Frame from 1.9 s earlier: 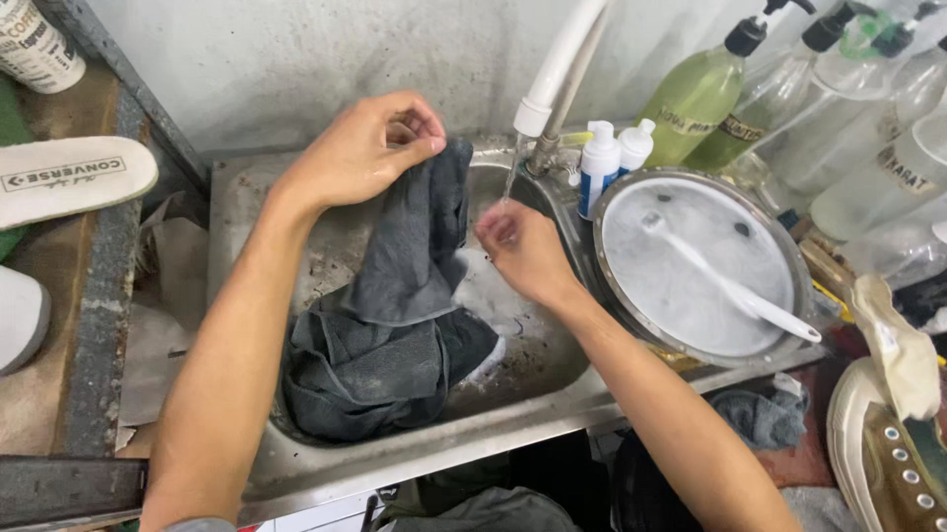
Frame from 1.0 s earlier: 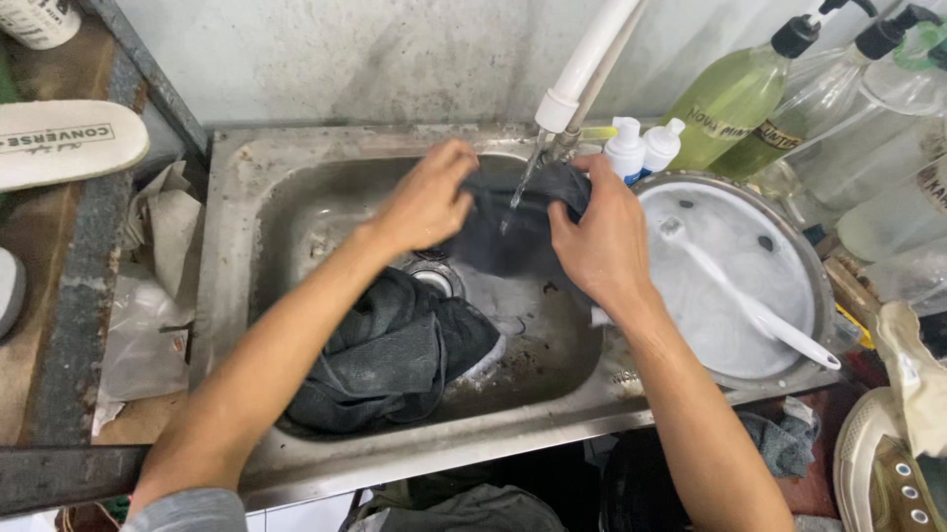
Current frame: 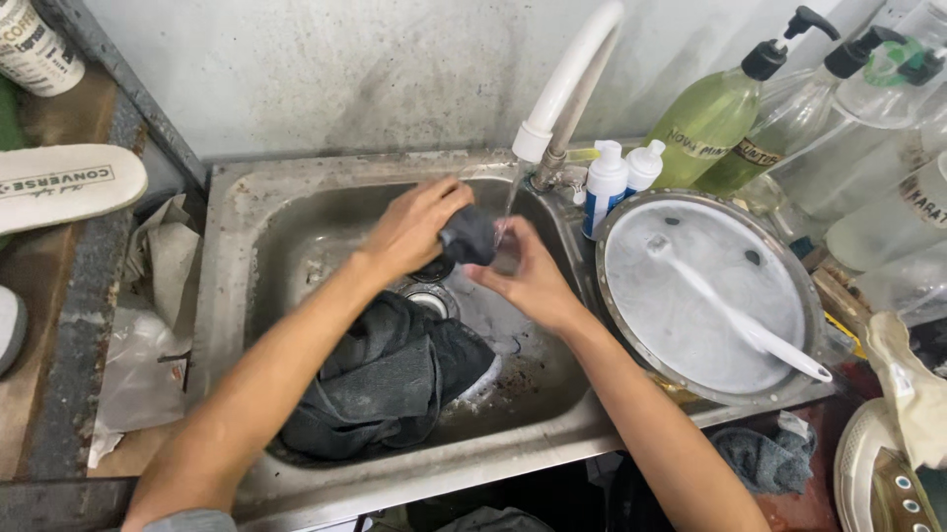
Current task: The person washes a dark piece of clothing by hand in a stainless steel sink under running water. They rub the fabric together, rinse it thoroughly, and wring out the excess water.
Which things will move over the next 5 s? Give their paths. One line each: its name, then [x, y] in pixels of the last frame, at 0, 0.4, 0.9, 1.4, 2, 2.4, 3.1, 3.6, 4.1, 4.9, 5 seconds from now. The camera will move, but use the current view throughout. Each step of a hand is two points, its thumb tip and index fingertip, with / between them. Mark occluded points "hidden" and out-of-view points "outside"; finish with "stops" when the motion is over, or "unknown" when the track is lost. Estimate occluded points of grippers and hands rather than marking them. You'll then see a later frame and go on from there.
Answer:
dark grey cloth: [468, 236] [482, 265] [480, 260] [472, 236] [475, 276] [486, 256] [475, 276] [497, 257] [461, 255] [503, 243] [500, 242]
left hand: [462, 229]/[470, 206] [487, 228]/[501, 227] [459, 245]/[451, 255] [496, 233]/[490, 218] [515, 196]/[519, 229] [484, 169]/[501, 227] [532, 188]/[547, 229] [509, 169]/[529, 184] [471, 136]/[482, 183] [492, 180]/[494, 204] [491, 175]/[507, 195]
right hand: [463, 272]/[487, 234] [469, 267]/[474, 262] [475, 280]/[483, 274] [466, 261]/[493, 229] [444, 288]/[483, 257] [462, 267]/[469, 262] [449, 273]/[445, 284] [474, 264]/[485, 261] [475, 259]/[469, 229] [469, 255]/[483, 236] [459, 269]/[479, 221]

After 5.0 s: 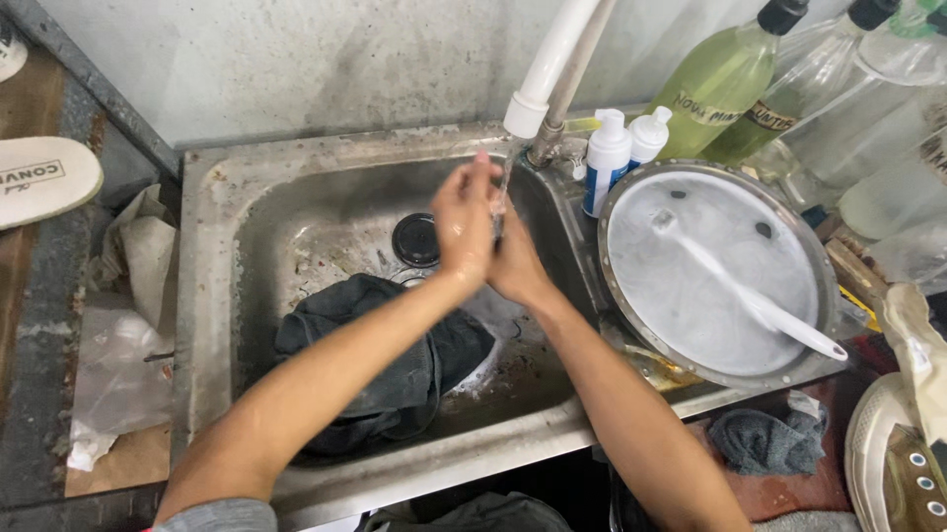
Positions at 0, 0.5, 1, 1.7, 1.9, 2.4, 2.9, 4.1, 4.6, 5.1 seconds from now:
dark grey cloth: [496, 226] [474, 258] [497, 226] [489, 250] [503, 219] [467, 248] [486, 246] [492, 247] [476, 239] [482, 246]
left hand: [483, 154]/[501, 174] [545, 191]/[563, 202] [470, 160]/[498, 164] [532, 151]/[528, 155] [491, 167]/[511, 173] [469, 126]/[507, 158] [492, 146]/[492, 212] [530, 148]/[544, 171] [461, 112]/[508, 147] [525, 142]/[525, 180]
right hand: [453, 256]/[473, 203] [447, 260]/[465, 279] [480, 238]/[489, 234] [462, 272]/[463, 255] [455, 262]/[462, 235] [455, 250]/[459, 226] [454, 256]/[458, 260] [461, 252]/[471, 247] [457, 262]/[442, 222] [466, 258]/[473, 252]

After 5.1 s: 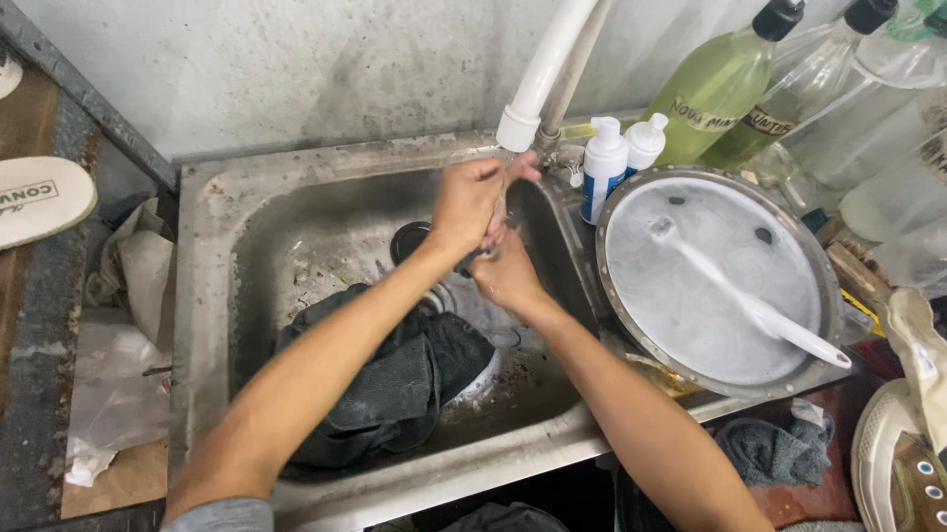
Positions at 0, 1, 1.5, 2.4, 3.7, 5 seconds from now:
left hand: [519, 151]/[521, 188] [508, 150]/[509, 209] [470, 160]/[495, 211] [487, 142]/[488, 207] [502, 154]/[543, 172] [545, 167]/[568, 172]
right hand: [464, 265]/[471, 259] [442, 268]/[455, 252] [471, 267]/[485, 237] [443, 258]/[454, 254] [442, 265]/[449, 256] [465, 286]/[464, 278]

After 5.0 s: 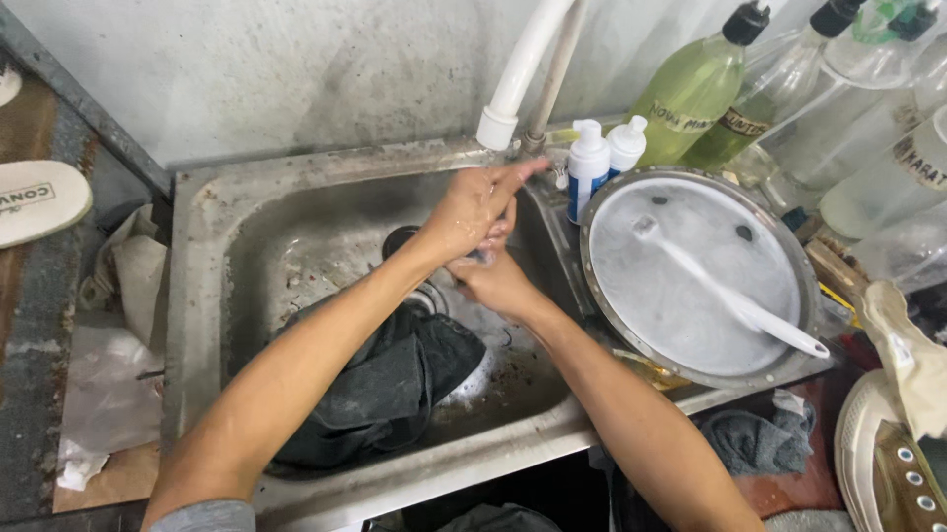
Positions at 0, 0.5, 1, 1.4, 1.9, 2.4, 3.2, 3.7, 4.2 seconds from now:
dark grey cloth: [476, 256] [489, 247] [453, 282] [435, 267] [418, 280] [752, 469] [773, 416] stops
dark grey cloth: [379, 384] [379, 384] [379, 384] [379, 384] [379, 384] [380, 394] [366, 340] [446, 219] [487, 214]
left hand: [525, 170]/[548, 175] [465, 159]/[488, 147] [509, 202]/[536, 184] [453, 177]/[449, 157] [446, 195]/[450, 191] [417, 356]/[410, 311] [422, 215]/[431, 220] [391, 172]/[419, 144] [461, 258]/[481, 168]
right hand: [455, 289]/[453, 281] [447, 274]/[463, 241] [421, 304]/[431, 303] [414, 277]/[424, 278] [411, 342]/[443, 315] [792, 509]/[795, 463] [423, 388]/[469, 265] [477, 216]/[485, 211] [493, 204]/[507, 185]

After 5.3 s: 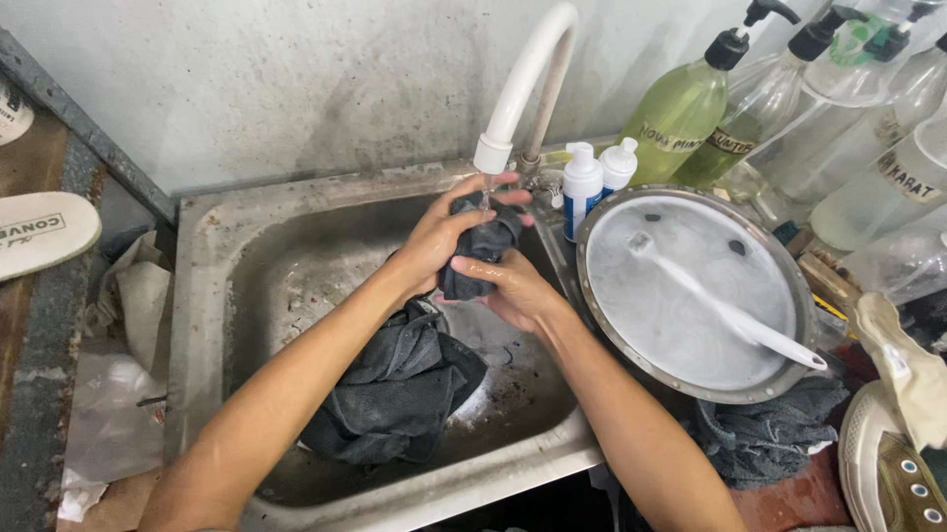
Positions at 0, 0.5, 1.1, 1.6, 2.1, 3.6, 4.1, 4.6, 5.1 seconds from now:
dark grey cloth: [476, 248] [474, 272] [458, 265] [455, 272] [475, 260] [448, 273] [468, 274] [463, 268] [455, 281]
left hand: [511, 217]/[528, 175] [502, 185]/[486, 242] [454, 156]/[483, 172] [523, 194]/[539, 182] [481, 161]/[499, 183] [474, 181]/[486, 167] [517, 196]/[522, 176] [488, 174]/[502, 163] [530, 209]/[551, 195]
right hand: [443, 262]/[446, 238] [442, 285]/[455, 271] [445, 289]/[456, 243] [434, 273]/[443, 277] [446, 275]/[469, 240] [453, 270]/[444, 237] [446, 290]/[460, 262] [445, 278]/[450, 253] [425, 296]/[437, 292]

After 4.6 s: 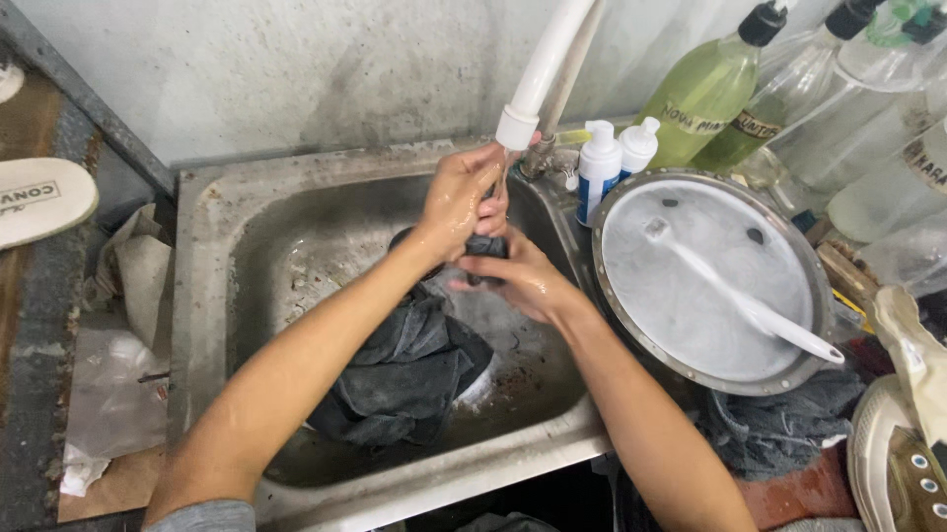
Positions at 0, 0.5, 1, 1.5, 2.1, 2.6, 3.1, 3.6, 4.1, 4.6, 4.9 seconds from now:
dark grey cloth: [485, 250] [474, 268] [507, 221] [494, 281] [496, 251] [497, 245] [480, 281] [507, 232] [488, 267] [485, 260] hidden
left hand: [507, 152]/[522, 141] [552, 190]/[573, 175] [492, 147]/[529, 157] [549, 169]/[581, 158] [536, 141]/[540, 137] [496, 163]/[514, 161] [543, 190]/[567, 176] [501, 167]/[516, 159] [537, 160]/[581, 175] [524, 159]/[536, 174] [495, 155]/[525, 165]
right hand: [458, 260]/[463, 234] [437, 278]/[449, 274] [481, 244]/[499, 245] [494, 292]/[453, 279] [469, 251]/[478, 254] [467, 258]/[477, 236] [450, 293]/[439, 277] [466, 251]/[480, 254] [466, 279]/[453, 278] [451, 260]/[460, 259] [464, 258]/[473, 269]

